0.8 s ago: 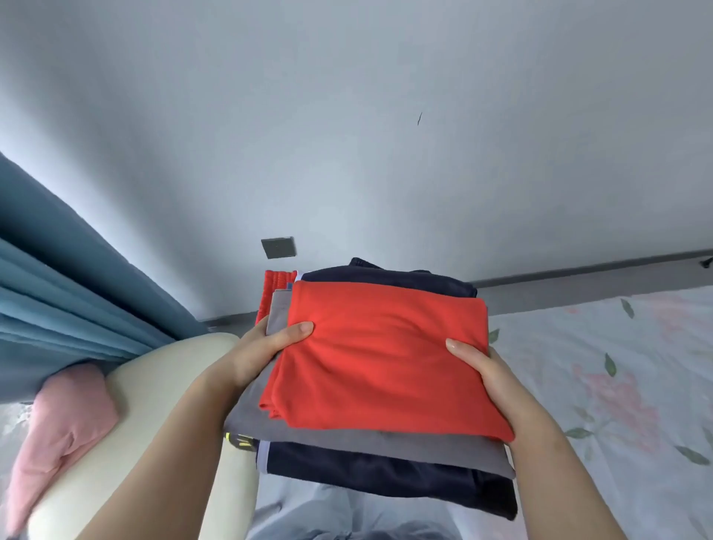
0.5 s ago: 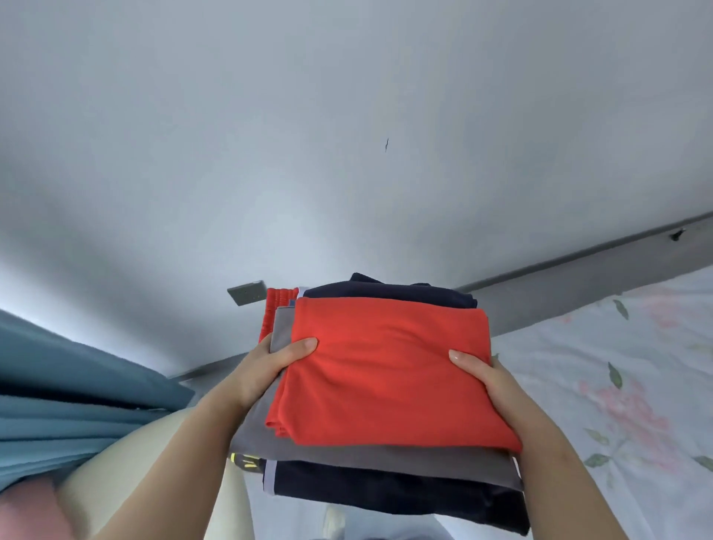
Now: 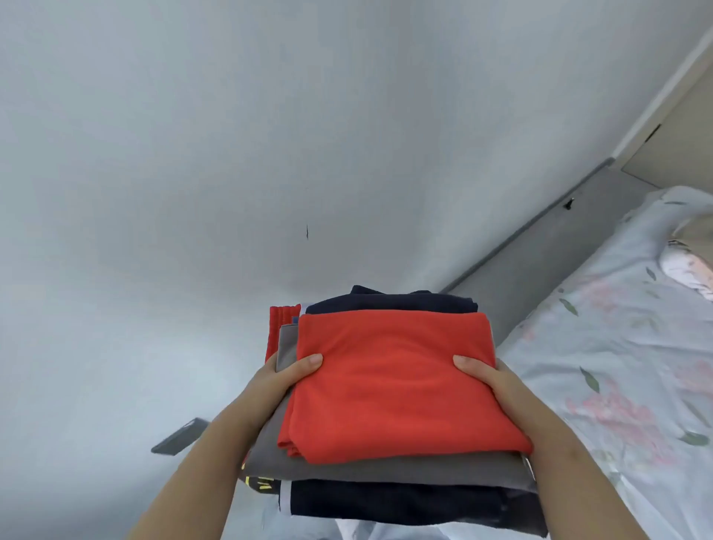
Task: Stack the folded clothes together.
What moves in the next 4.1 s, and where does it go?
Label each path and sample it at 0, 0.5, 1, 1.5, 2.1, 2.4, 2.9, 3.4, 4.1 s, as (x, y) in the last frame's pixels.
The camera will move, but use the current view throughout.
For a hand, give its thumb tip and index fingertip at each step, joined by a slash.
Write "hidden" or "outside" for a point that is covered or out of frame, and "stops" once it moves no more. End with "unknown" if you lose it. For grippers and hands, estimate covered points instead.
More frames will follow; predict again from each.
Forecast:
stack of folded red, gray and navy clothes: (396, 399) (432, 383) (557, 349) (624, 305) (668, 280) (706, 294) outside outside outside
left hand: (328, 359)/(323, 342) (400, 307)/(405, 305) (542, 278)/(538, 284) (629, 246)/(623, 259) (700, 221)/(690, 247) outside outside outside outside
right hand: (446, 361)/(445, 347) (504, 390)/(498, 388) (646, 370)/(627, 379) (693, 330)/(681, 359) outside outside outside outside outside

